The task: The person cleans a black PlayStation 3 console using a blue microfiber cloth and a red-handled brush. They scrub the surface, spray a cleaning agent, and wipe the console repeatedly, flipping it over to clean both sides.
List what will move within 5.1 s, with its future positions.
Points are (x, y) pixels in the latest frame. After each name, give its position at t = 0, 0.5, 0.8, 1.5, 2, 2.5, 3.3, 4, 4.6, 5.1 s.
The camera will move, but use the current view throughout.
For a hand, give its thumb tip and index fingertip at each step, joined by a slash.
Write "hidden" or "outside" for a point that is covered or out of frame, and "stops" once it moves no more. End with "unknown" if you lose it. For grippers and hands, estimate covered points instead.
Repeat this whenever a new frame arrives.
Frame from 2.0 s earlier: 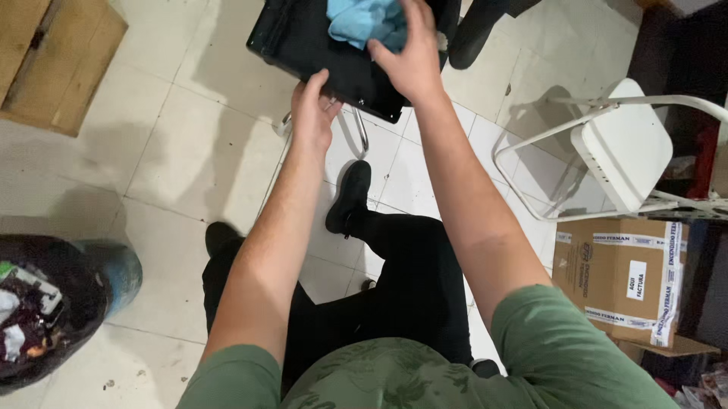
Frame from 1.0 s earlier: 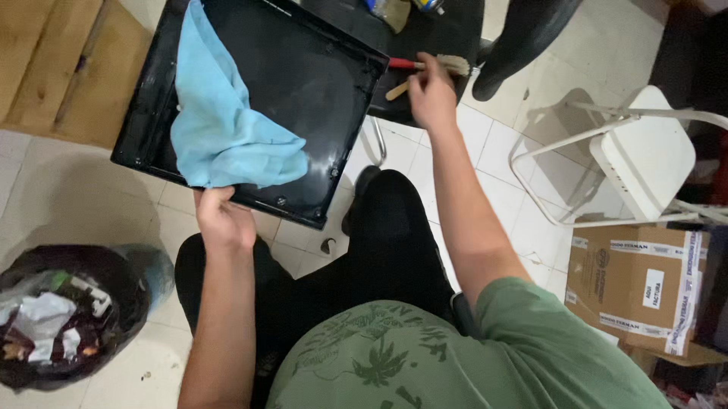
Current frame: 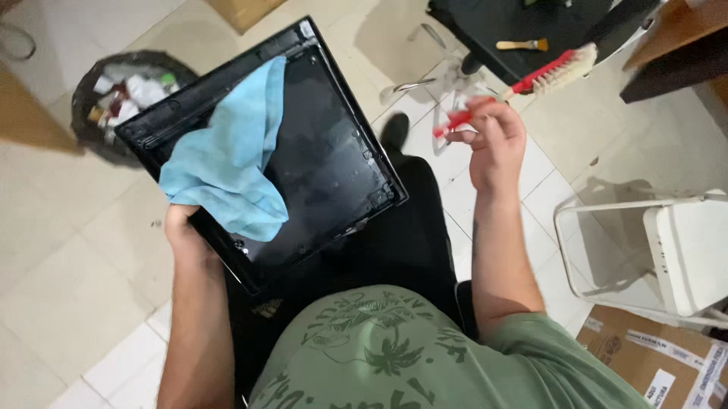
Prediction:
black plastic console cover: (267, 159) (277, 293) (268, 314) (255, 328) (252, 339) (262, 344) (262, 331) (255, 331) (260, 314) (257, 304)
blue microfiber cloth: (227, 161) (234, 295) (230, 317) (230, 355) (232, 365) (249, 366) (244, 361) (240, 352) (221, 324) (221, 313)
red-handled scrub brush: (518, 89) (352, 223) (334, 238) (340, 284) (302, 266) (300, 250) (316, 261) (314, 242) (308, 222) (314, 247)
left hand: (200, 203)/(201, 167) (198, 319)/(192, 280) (135, 348)/(129, 305) (237, 255)/(212, 277) (249, 263)/(219, 281) (269, 264)/(235, 282) (270, 255)/(233, 288) (260, 260)/(235, 267) (210, 353)/(193, 341) (218, 338)/(205, 326)
right hand: (487, 121)/(478, 121) (362, 256)/(360, 246) (332, 277)/(347, 272) (357, 302)/(348, 291) (322, 267)/(329, 286) (320, 258)/(330, 272) (336, 269)/(342, 285) (303, 281)/(321, 261) (300, 253)/(310, 236) (322, 268)/(321, 238)

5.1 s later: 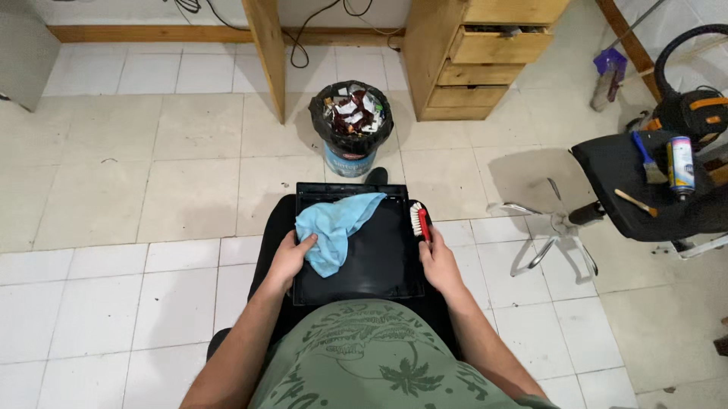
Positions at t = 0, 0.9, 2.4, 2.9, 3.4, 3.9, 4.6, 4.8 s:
blue microfiber cloth: (332, 229) (331, 233) (325, 237) (327, 235) (326, 234) (324, 234) (331, 246) (330, 243)
red-handled scrub brush: (424, 229) (414, 224) (405, 228) (422, 263) (403, 197) (394, 189) (340, 203) (319, 201)
left hand: (323, 239)/(310, 234) (315, 250)/(295, 228) (308, 255)/(286, 228) (308, 252)/(287, 226) (308, 251)/(286, 225) (307, 254)/(282, 227) (317, 257)/(297, 226) (316, 257)/(297, 227)
right hand: (419, 248)/(427, 233) (412, 230)/(408, 211) (405, 238)/(400, 217) (424, 283)/(415, 255) (402, 205)/(396, 190) (393, 193)/(388, 179) (347, 224)/(335, 205) (330, 215)/(313, 196)

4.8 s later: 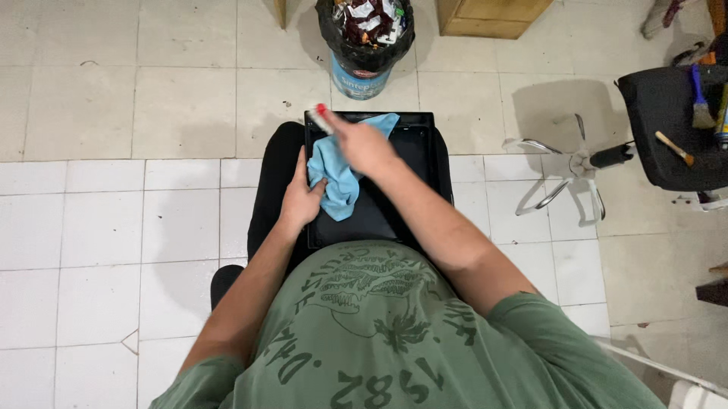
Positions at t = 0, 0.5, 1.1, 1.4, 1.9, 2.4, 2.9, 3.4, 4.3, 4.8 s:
black plastic console cover: (371, 184) (360, 157) (368, 148) (365, 158) (357, 169) (357, 170) (357, 162) (354, 162) (364, 164) (359, 168)
blue microfiber cloth: (338, 170) (337, 146) (357, 155) (357, 226) stops
red-handled scrub brush: (330, 122) (366, 76) (444, 65) (465, 79) (447, 106) (439, 100) (428, 95) (395, 94) (339, 119) (439, 90)
left hand: (324, 184)/(303, 150) (308, 158)/(292, 107) (322, 156)/(315, 105) (316, 151)/(293, 121) (305, 120)/(290, 131) (300, 132)/(282, 146) (303, 121)/(286, 133) (309, 119)/(299, 126) (312, 135)/(301, 134) (302, 139)/(290, 153)
right hand: (341, 139)/(322, 116) (380, 103)/(370, 70) (432, 81)/(429, 97) (455, 90)/(449, 108) (456, 116)/(463, 130) (443, 110)/(448, 122) (432, 106)/(442, 126) (396, 112)/(397, 121) (345, 144)/(353, 152) (445, 97)/(454, 119)

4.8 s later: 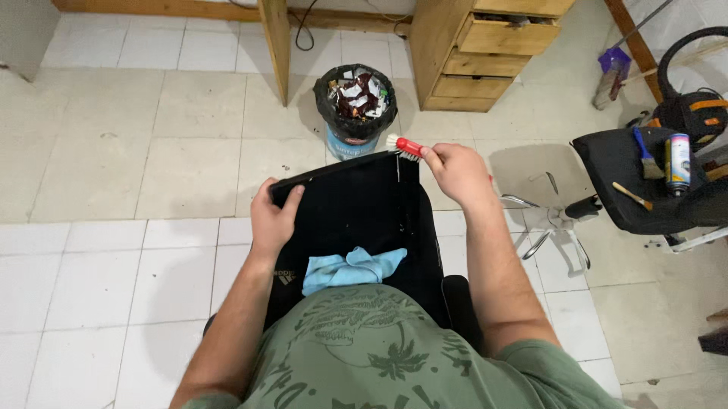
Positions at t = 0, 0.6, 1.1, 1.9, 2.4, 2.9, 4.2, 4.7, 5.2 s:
red-handled scrub brush: (416, 150) (413, 149) (415, 144) (380, 161) (336, 178) (325, 168) (325, 164) (372, 141) (403, 145)
right hand: (422, 155)/(431, 173) (423, 159)/(422, 171) (425, 154)/(423, 168) (382, 180)/(388, 192) (342, 194)/(350, 209) (332, 188)/(348, 198) (332, 183)/(339, 194) (380, 162)/(382, 174) (405, 160)/(413, 176)

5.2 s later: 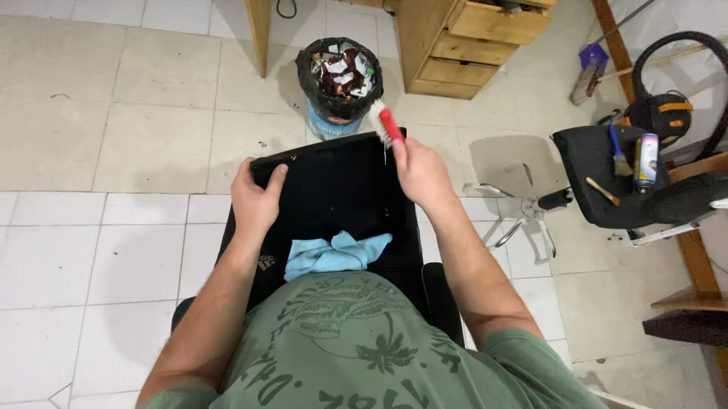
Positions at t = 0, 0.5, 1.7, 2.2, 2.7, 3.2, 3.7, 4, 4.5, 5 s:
black plastic console cover: (328, 195) (332, 192) (335, 197) (331, 193) (332, 192) (309, 179) (309, 129) (334, 109) (331, 198) (333, 208)
blue microfiber cloth: (334, 253) (334, 253) (334, 253) (334, 253) (334, 253) (334, 253) (359, 174) (390, 133) (359, 174) (334, 195)
red-handled scrub brush: (391, 128) (392, 136) (425, 132) (396, 175) (407, 163) (416, 201) (413, 157) (454, 80) (342, 115) (325, 133)
left hand: (284, 169)/(271, 176) (283, 167)/(271, 173) (284, 170)/(272, 174) (285, 166)/(262, 164) (283, 172)/(272, 177) (247, 157)/(238, 154) (242, 170)/(238, 180) (304, 227)/(305, 231) (312, 180)/(286, 140) (291, 168)/(277, 165)
right hand: (393, 145)/(399, 161) (392, 151)/(397, 167) (426, 152)/(423, 161) (402, 189)/(409, 200) (410, 182)/(412, 189) (398, 211)/(410, 219) (389, 153)/(396, 162) (407, 111)/(439, 110) (365, 155)/(371, 139) (327, 161)/(345, 166)

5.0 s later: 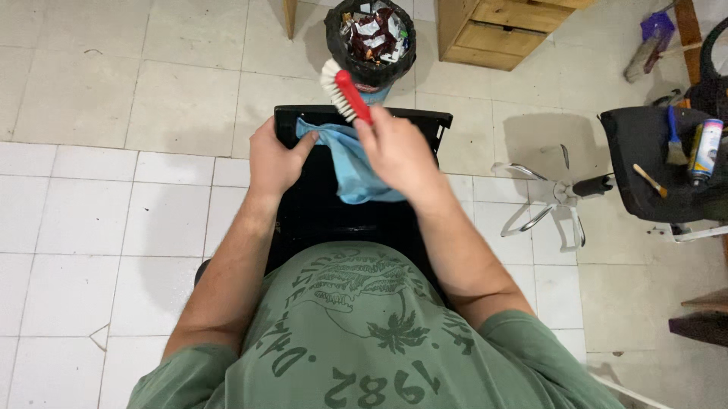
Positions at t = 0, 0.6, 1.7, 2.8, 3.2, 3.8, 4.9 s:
blue microfiber cloth: (359, 166) (354, 203) (355, 202) (349, 191) (348, 194) (352, 203) (352, 202)
red-handled scrub brush: (354, 99) (297, 120) (291, 117) (327, 134) (308, 132) (294, 124) (296, 129)
left hand: (316, 136)/(302, 131) (308, 144)/(302, 140) (308, 146)/(299, 144) (313, 144)/(300, 140) (313, 147)/(300, 140) (318, 152)/(312, 141) (316, 155)/(311, 147)
right hand: (354, 130)/(372, 136) (306, 146)/(322, 152) (299, 140)/(317, 144) (351, 157)/(344, 158) (342, 157)/(343, 170) (330, 148)/(337, 165) (332, 150)/(335, 161)

